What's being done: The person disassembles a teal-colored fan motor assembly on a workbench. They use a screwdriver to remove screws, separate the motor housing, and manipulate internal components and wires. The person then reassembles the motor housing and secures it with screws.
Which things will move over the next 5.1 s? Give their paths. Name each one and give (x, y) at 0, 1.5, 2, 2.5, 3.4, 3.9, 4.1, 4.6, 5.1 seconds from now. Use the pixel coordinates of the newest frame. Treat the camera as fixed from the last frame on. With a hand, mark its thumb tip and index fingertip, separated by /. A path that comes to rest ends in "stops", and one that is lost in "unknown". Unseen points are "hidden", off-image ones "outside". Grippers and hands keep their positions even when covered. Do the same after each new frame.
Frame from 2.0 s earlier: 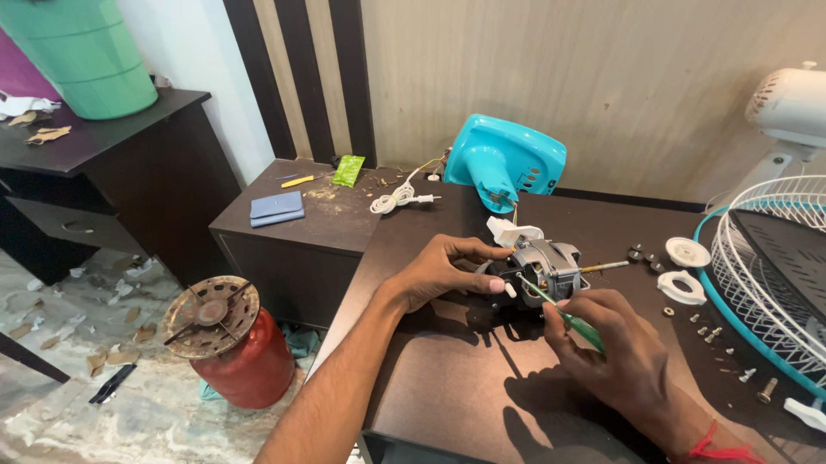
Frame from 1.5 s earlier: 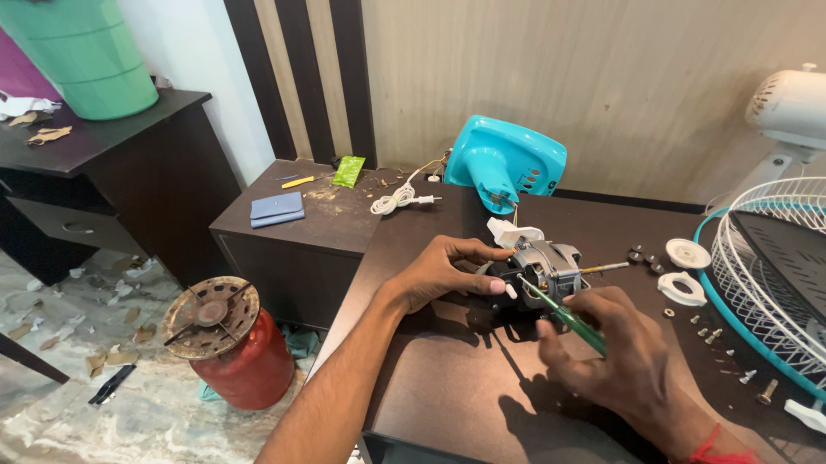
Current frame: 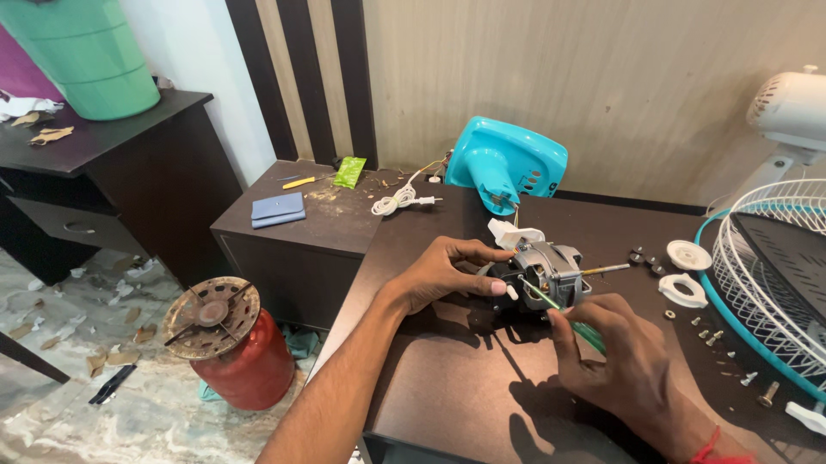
green-handled screwdriver: (570, 321) (567, 321) (558, 311) (571, 309) (570, 313) (566, 313) (572, 319) (566, 312) (564, 312)
right hand: (549, 321)/(579, 305) (545, 318)/(567, 301) (556, 321)/(554, 310) (554, 312)/(578, 289) (545, 321)/(574, 296) (553, 325)/(573, 309) (554, 326)/(592, 311) (549, 320)/(579, 313) (556, 318)/(571, 317)

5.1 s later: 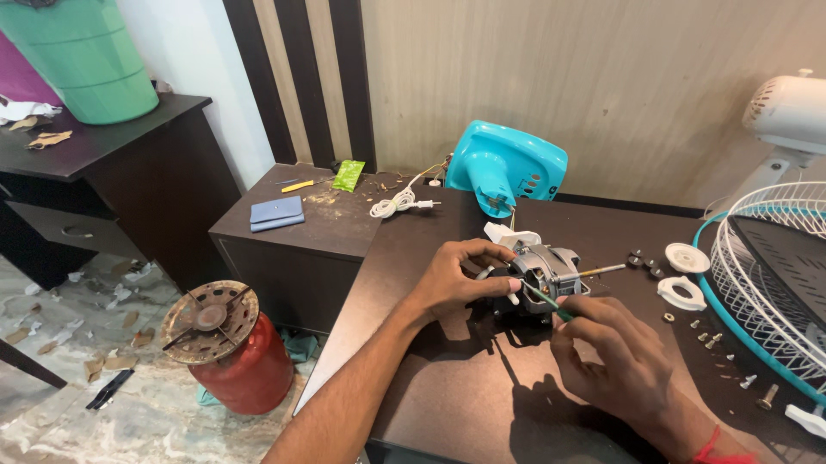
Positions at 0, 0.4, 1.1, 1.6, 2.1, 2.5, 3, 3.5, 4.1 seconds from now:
green-handled screwdriver: (564, 314) (549, 311) (546, 306) (560, 319) (553, 315) (561, 319) (549, 312) (596, 301) hidden
left hand: (514, 288)/(512, 260) (513, 286)/(512, 258) (513, 288)/(511, 258) (508, 280)/(513, 259) (490, 276)/(511, 259) (500, 275)/(510, 261) (508, 281)/(511, 259) (506, 280)/(510, 261) (495, 267)/(511, 260)
right hand: (556, 321)/(571, 320) (557, 333)/(554, 334) (546, 330)/(549, 325) (543, 324)/(561, 311) (551, 331)/(558, 321) (544, 326)/(566, 314) (555, 347)/(549, 329) (574, 301)/(595, 297) (557, 301)/(545, 270)

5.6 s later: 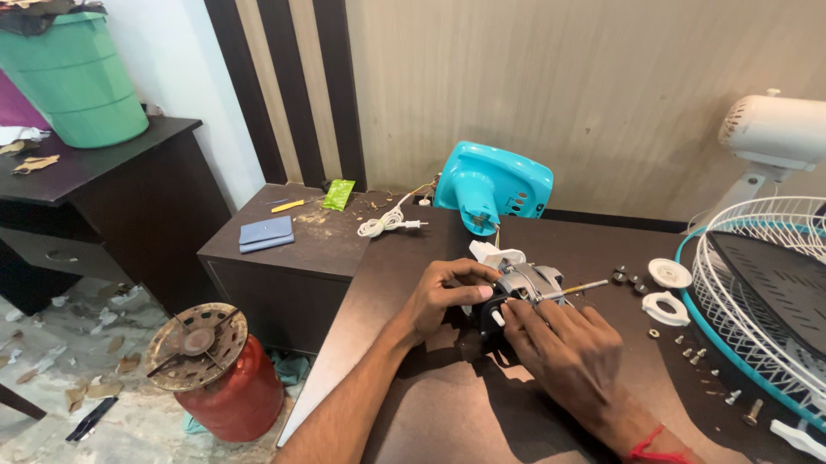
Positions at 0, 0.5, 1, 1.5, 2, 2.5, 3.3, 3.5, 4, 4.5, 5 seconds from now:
green-handled screwdriver: hidden hidden (590, 370) (662, 351) (649, 361) (640, 364) (617, 354) (611, 352) (599, 347) (708, 325) (723, 343)
metal fan motor: (524, 290) (523, 287) (523, 298) (529, 297) (522, 300) (493, 256) (466, 244) (464, 246) (475, 257) (492, 274) (501, 297)
bundled white power cord: (385, 223) (385, 223) (385, 223) (385, 223) (385, 223) (396, 210) (400, 204) stops
small silver screw: (508, 299) (508, 302) (551, 290) (622, 269) (602, 278) hidden hidden hidden hidden (633, 259) (650, 266)
left hand: (483, 294)/(498, 280) (483, 292)/(496, 278) (485, 293)/(497, 280) (503, 320)/(502, 280) (512, 335)/(494, 283) (475, 278)/(470, 249) (452, 263)/(444, 240) (453, 266)/(445, 241) (463, 281)/(455, 250) (477, 301)/(468, 263) (486, 324)/(479, 279)
right hand: (507, 315)/(515, 306) (508, 315)/(515, 307) (560, 294)/(565, 286) (634, 271)/(628, 275) (604, 281)/(612, 278) (590, 287)/(597, 287) (491, 295)/(500, 282) (485, 294)/(492, 284) (528, 282)/(538, 288) (644, 260)/(632, 258) (668, 259)/(649, 265)

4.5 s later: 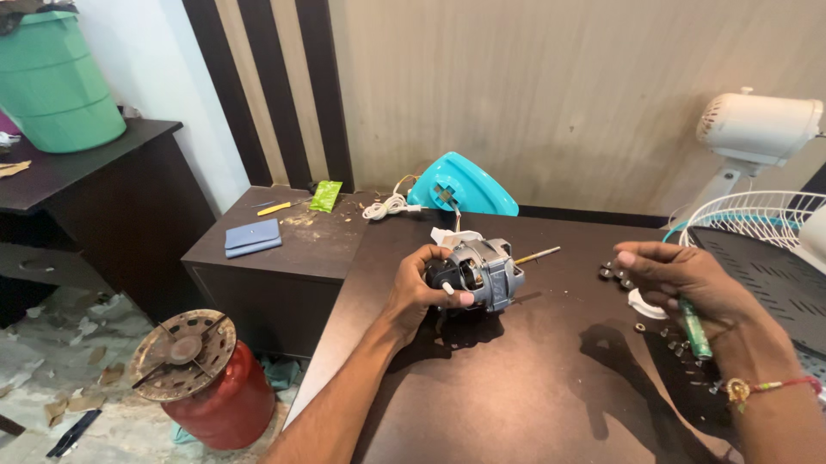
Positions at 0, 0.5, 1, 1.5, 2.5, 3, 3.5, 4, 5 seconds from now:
green-handled screwdriver: (690, 320) (705, 338) (650, 344) (623, 358) (584, 355) stops
metal fan motor: (481, 275) (491, 297) (492, 297) (492, 288) stops
teal fan base: (460, 188) (476, 188) (486, 191) stops
small silver screw: (618, 256) (635, 263) (599, 263) (566, 287) (558, 289) (690, 354) (800, 456) outside outside
left hand: (467, 301)/(457, 263) (476, 324)/(468, 279) (479, 329)/(465, 277) (482, 282)/(461, 275) (476, 280)/(461, 275) (478, 282)/(463, 276) (480, 278)/(464, 272) (479, 279)/(463, 274) (456, 259)/(467, 274)
right hand: (629, 258)/(617, 256) (652, 256)/(634, 263) (604, 268)/(601, 272) (569, 291)/(575, 288) (562, 293)/(567, 289) (702, 376)/(691, 357) outside/(823, 448) outside (784, 456)/(806, 456)

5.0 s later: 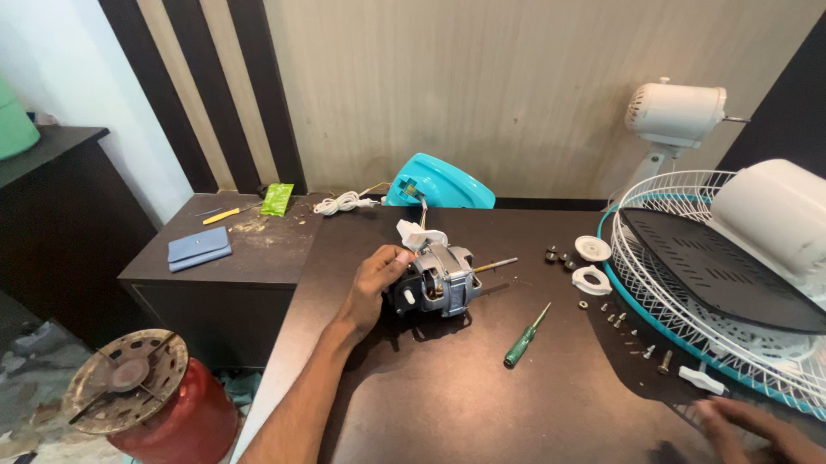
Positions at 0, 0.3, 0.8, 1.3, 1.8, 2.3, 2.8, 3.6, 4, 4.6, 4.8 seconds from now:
green-handled screwdriver: (527, 336) (527, 336) (494, 340) (459, 342) (453, 345) (464, 252) (459, 252) (464, 256) (479, 273) (506, 293) (513, 295)
metal fan motor: (440, 280) (439, 281) (438, 282) (438, 279) (436, 279) (433, 280) (432, 282) (439, 288) (452, 309) (481, 339) (486, 340)
teal fan base: (434, 184) (434, 184) (434, 184) (434, 184) (434, 184) (434, 184) (434, 184) (407, 163) (384, 161) (331, 157) (344, 171)
bundled white power cord: (341, 204) (341, 204) (341, 204) (341, 204) (341, 204) (341, 204) (338, 204) (334, 205) (332, 210) (320, 219) (309, 212)
left hand: (402, 254)/(415, 268) (404, 261)/(414, 268) (405, 263)/(416, 268) (406, 265)/(415, 268) (432, 294)/(410, 269) (410, 259)/(409, 272) (369, 165)/(356, 187) (395, 212)/(400, 218) (389, 237)/(393, 236) (387, 277)/(382, 256) (387, 280)/(385, 264)
right hand: (705, 405)/(721, 402) (571, 380)/(564, 342) (520, 362)/(487, 329) (454, 352)/(464, 339) (451, 361)/(463, 349) (431, 323)/(457, 251) (432, 314)/(454, 256) (442, 320)/(460, 259) (465, 343)/(474, 273) (499, 372)/(498, 299) (508, 375)/(506, 303)

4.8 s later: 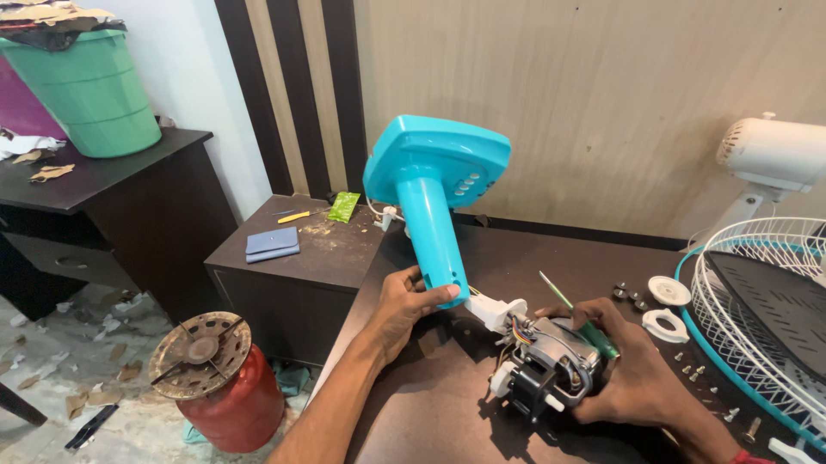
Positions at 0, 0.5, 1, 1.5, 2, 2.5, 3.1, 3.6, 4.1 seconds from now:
green-handled screwdriver: (585, 324) (604, 338) (615, 351) (613, 354) (625, 349) (617, 350) (614, 339) (614, 329) (743, 399)
metal fan motor: (551, 366) (571, 383) (580, 399) (580, 400) (586, 386) (577, 392) (587, 380) (580, 367) (583, 371)
teal fan base: (429, 182) (437, 197) (429, 210) (410, 215) (404, 220) stops
bundled white power cord: (387, 217) (379, 224) (367, 224) (388, 226) (410, 228) (435, 231) hidden hidden hidden
left hand: (456, 291)/(452, 275) (456, 319)/(454, 297) (459, 350)/(413, 270) (458, 282)/(376, 255) (455, 285)/(379, 249) (485, 300)/(423, 229) (562, 457)/(578, 341) (576, 417)/(575, 323) (570, 415)/(570, 321)
right hand: (573, 406)/(578, 331) (600, 427)/(589, 338) (607, 438)/(605, 358) (611, 440)/(606, 359) (593, 431)/(610, 350) (586, 430)/(606, 351) (572, 414)/(601, 333) (566, 405)/(601, 322) (779, 408)/(734, 398)

